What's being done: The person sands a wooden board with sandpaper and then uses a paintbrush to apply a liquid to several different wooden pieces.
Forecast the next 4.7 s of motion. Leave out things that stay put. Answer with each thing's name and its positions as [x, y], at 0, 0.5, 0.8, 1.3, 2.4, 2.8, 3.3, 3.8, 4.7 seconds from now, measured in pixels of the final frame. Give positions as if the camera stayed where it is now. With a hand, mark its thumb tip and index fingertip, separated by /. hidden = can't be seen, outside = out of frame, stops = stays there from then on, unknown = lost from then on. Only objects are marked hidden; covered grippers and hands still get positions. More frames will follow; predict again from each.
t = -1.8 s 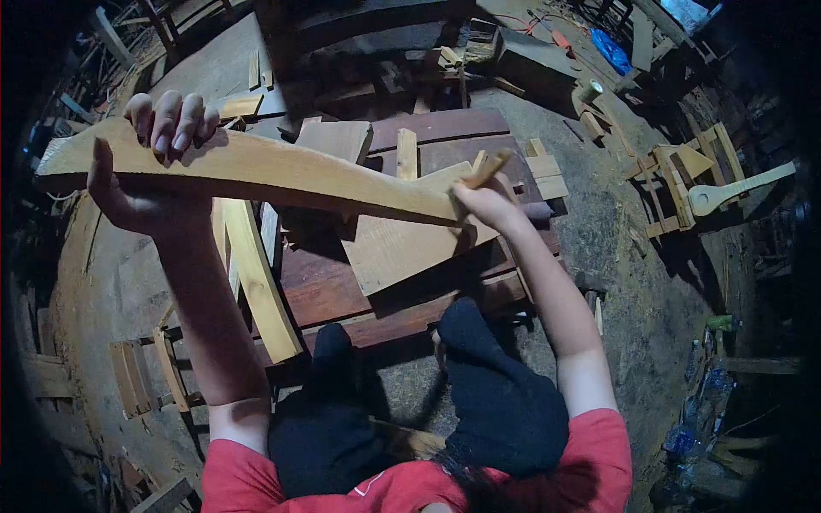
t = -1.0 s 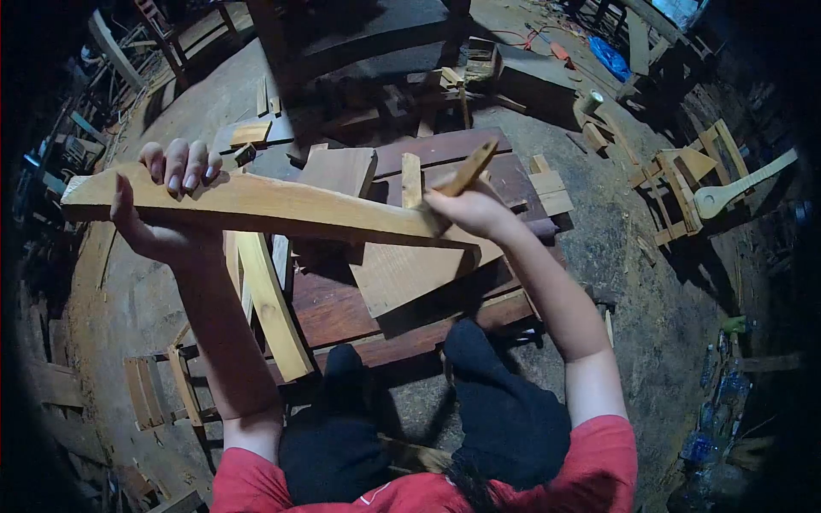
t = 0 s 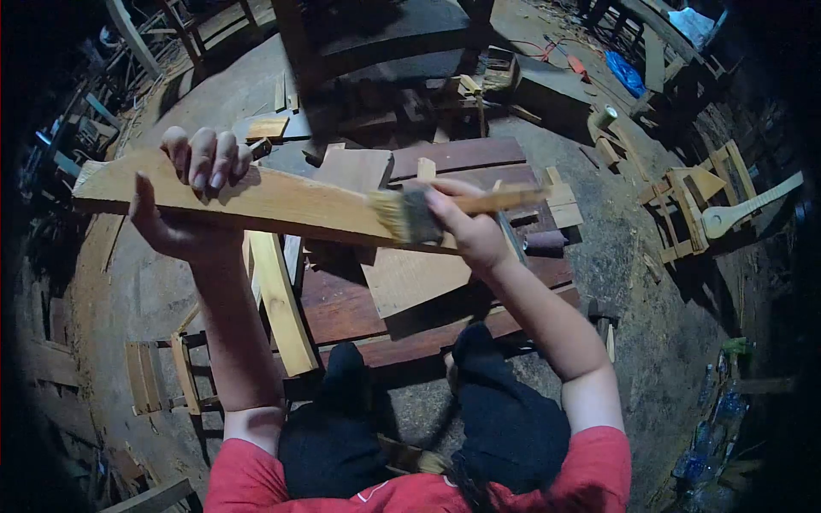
long curved carved wooden piece: [282, 205] [274, 200] [246, 203] [233, 200] [210, 194] [249, 235] [218, 288] [228, 287] [238, 282]
wooden-handled paintbrush: [455, 206] [446, 178] [474, 215] [434, 170] [351, 156] [439, 208] [221, 238] [365, 223] [400, 213]
left hand: [131, 182]/[178, 171] [136, 173]/[179, 165] [138, 179]/[175, 173] [142, 170]/[179, 163] [180, 172]/[186, 98] [222, 226]/[242, 206] [231, 334]/[227, 255] [246, 332]/[226, 253] [247, 321]/[224, 241]
right hand: [430, 197]/[419, 187] [409, 175]/[407, 170] [451, 207]/[444, 203] [393, 165]/[390, 158] [315, 135]/[309, 127] [408, 212]/[406, 212] [174, 230]/[175, 217] [325, 235]/[339, 223] [336, 218]/[336, 208]

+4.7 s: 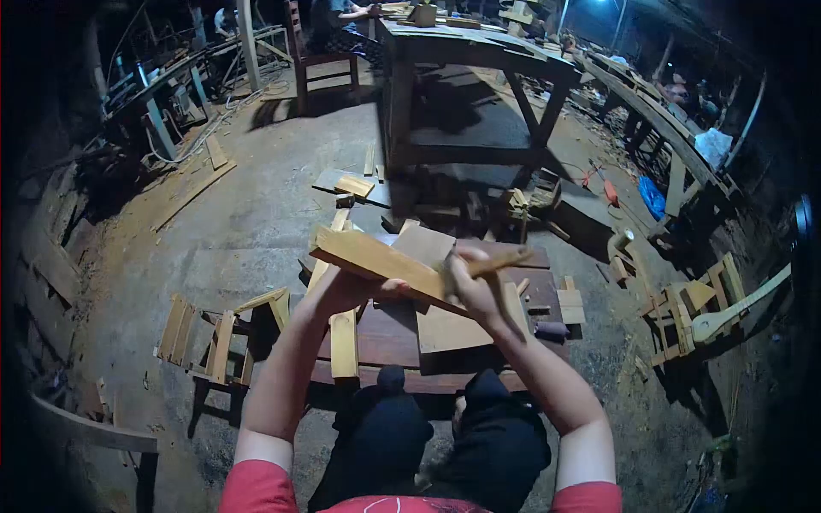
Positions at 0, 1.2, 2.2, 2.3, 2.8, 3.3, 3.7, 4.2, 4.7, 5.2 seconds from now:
long curved carved wooden piece: [398, 272] [412, 272] [431, 239] [431, 226] [437, 229] [411, 244] [410, 250] [413, 250] [399, 241] [396, 241]
wooden-handled paintbrush: [481, 268] [527, 323] [514, 291] [509, 284] [502, 288] [486, 263] [514, 300] [508, 301] [479, 270] [467, 252]
left hand: [404, 290]/[389, 250] [365, 245]/[371, 250] [348, 192]/[398, 202] [359, 179]/[401, 190] [383, 172]/[397, 172] [358, 194]/[362, 199] [358, 197]/[358, 211] [361, 195]/[365, 207] [361, 200]/[362, 206] [355, 204]/[359, 209]
right hand: [451, 261]/[448, 258] [516, 316]/[516, 315] [507, 292]/[508, 296] [500, 286]/[504, 291] [493, 278]/[490, 275] [477, 254]/[469, 256] [504, 296]/[508, 298] [496, 294]/[495, 290] [464, 264]/[464, 254] [446, 246]/[443, 240]

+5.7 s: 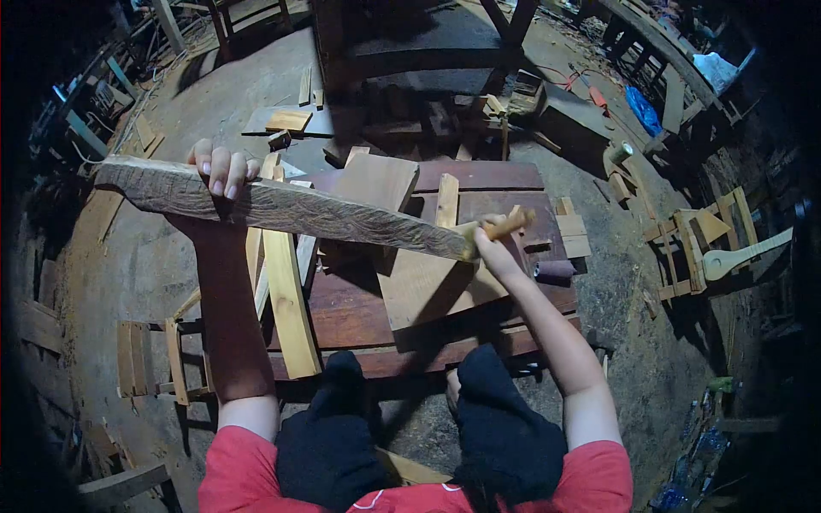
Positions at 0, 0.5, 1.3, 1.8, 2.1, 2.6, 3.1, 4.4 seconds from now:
long curved carved wooden piece: [282, 208] [274, 206] [293, 214] [308, 211] [298, 213] [305, 214] [304, 218] [286, 218]
wooden-handled paintbrush: [493, 232] [439, 203] [480, 248] [430, 200] [481, 240] [444, 198] [494, 222] [485, 226]
left hand: [166, 180]/[201, 173] [147, 195]/[202, 174] [164, 195]/[201, 177] [165, 191]/[205, 165] [155, 194]/[200, 172] [156, 190]/[204, 169] [151, 199]/[206, 174] [171, 196]/[203, 185]
right hand: [472, 228]/[475, 219] [406, 201]/[409, 196] [459, 240]/[459, 230] [399, 194]/[398, 176] [458, 234]/[450, 223] [413, 190]/[402, 180] [480, 226]/[483, 227] [466, 221]/[464, 221]

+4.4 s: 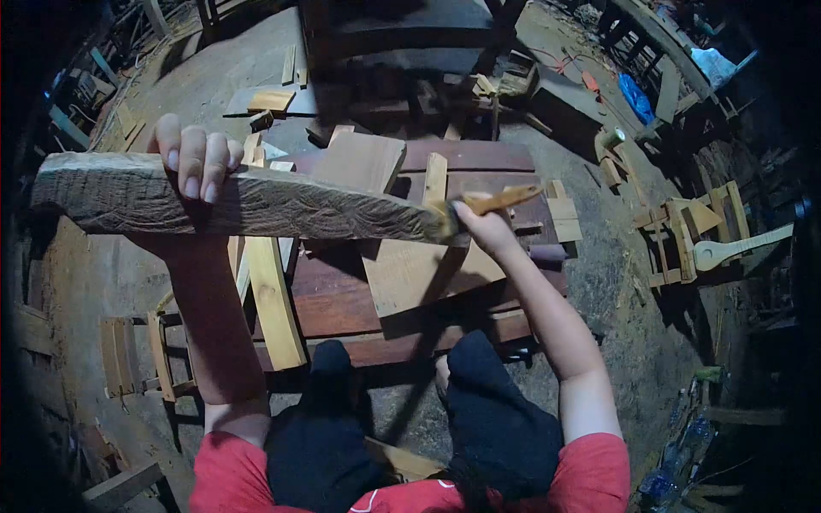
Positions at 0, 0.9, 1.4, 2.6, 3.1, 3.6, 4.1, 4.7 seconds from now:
long curved carved wooden piece: [257, 203] [274, 197] [287, 207] [302, 221] [312, 228] [313, 229] [314, 235] [311, 261]
wooden-handled paintbrush: [477, 208] [474, 202] [488, 210] [476, 216] [462, 196] [475, 201] [511, 221] [466, 243]
left hand: [126, 186]/[163, 170] [138, 154]/[165, 162] [144, 168]/[166, 171] [157, 155]/[162, 199] [101, 178]/[157, 203] [85, 191]/[151, 212] [91, 199]/[148, 227] [77, 254]/[168, 322]
right hand: [457, 203]/[454, 203] [457, 207]/[463, 209] [471, 210]/[473, 211] [455, 211]/[447, 210] [440, 195]/[427, 200] [452, 204]/[448, 204] [497, 219]/[501, 225] [452, 250]/[450, 224]

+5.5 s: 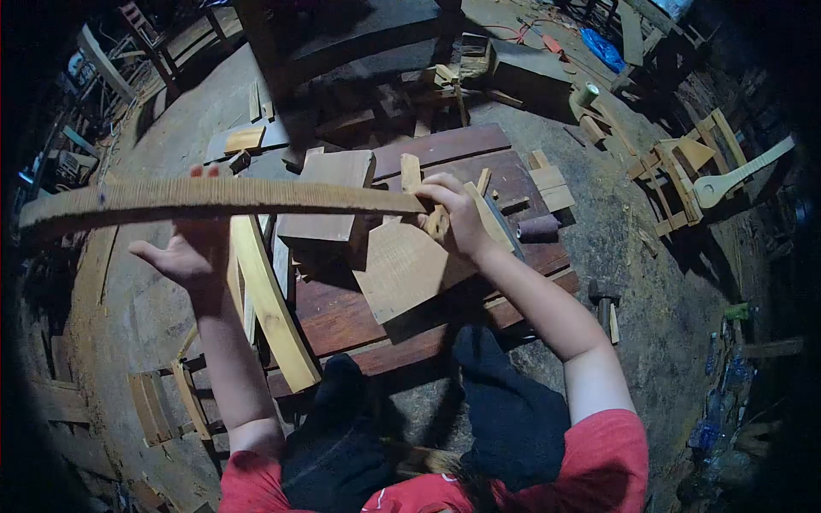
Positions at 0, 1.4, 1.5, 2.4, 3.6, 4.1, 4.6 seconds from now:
long curved carved wooden piece: [244, 195] [255, 226] [259, 223] [252, 210] stops
wooden-handled paintbrush: [437, 222] [460, 202] [472, 203] [438, 202] [452, 214] [469, 202] [437, 194]
left hand: [131, 247]/[181, 173] [142, 254]/[198, 216] [145, 247]/[201, 211] [150, 230]/[199, 185] [150, 227]/[191, 190] [150, 225]/[200, 187] [147, 227]/[202, 186]
right hand: [419, 218]/[419, 197] [444, 196]/[438, 201] [457, 203]/[461, 213] [406, 204]/[407, 198] [434, 202]/[436, 205] [451, 197]/[453, 197] [416, 192]/[409, 186]

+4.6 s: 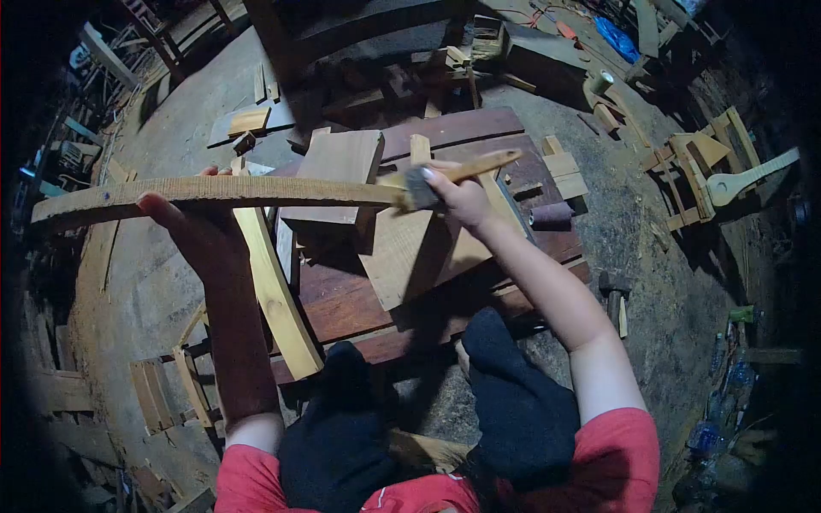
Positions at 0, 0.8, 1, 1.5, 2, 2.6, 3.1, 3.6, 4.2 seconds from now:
long curved carved wooden piece: [246, 191] [242, 209] [249, 218] [260, 225] [256, 230] [255, 226] [254, 225] [241, 231] [237, 173]
wooden-handled paintbrush: [449, 176] [486, 194] [438, 179] [481, 191] [478, 192] [470, 194] [437, 176] [441, 189] [401, 204]
left hand: [138, 212]/[198, 167] [136, 233]/[202, 184] [138, 267]/[197, 185] [146, 292]/[205, 194] [151, 317]/[211, 204] [145, 300]/[205, 204] [142, 275]/[205, 192] [153, 315]/[214, 203] [124, 198]/[172, 143]
right hand: [427, 173]/[419, 167] [466, 192]/[473, 197] [414, 191]/[416, 198] [466, 195]/[479, 201] [459, 193]/[458, 199] [452, 192]/[443, 191] [418, 179]/[403, 177] [427, 181]/[411, 172] [397, 201]/[385, 179]

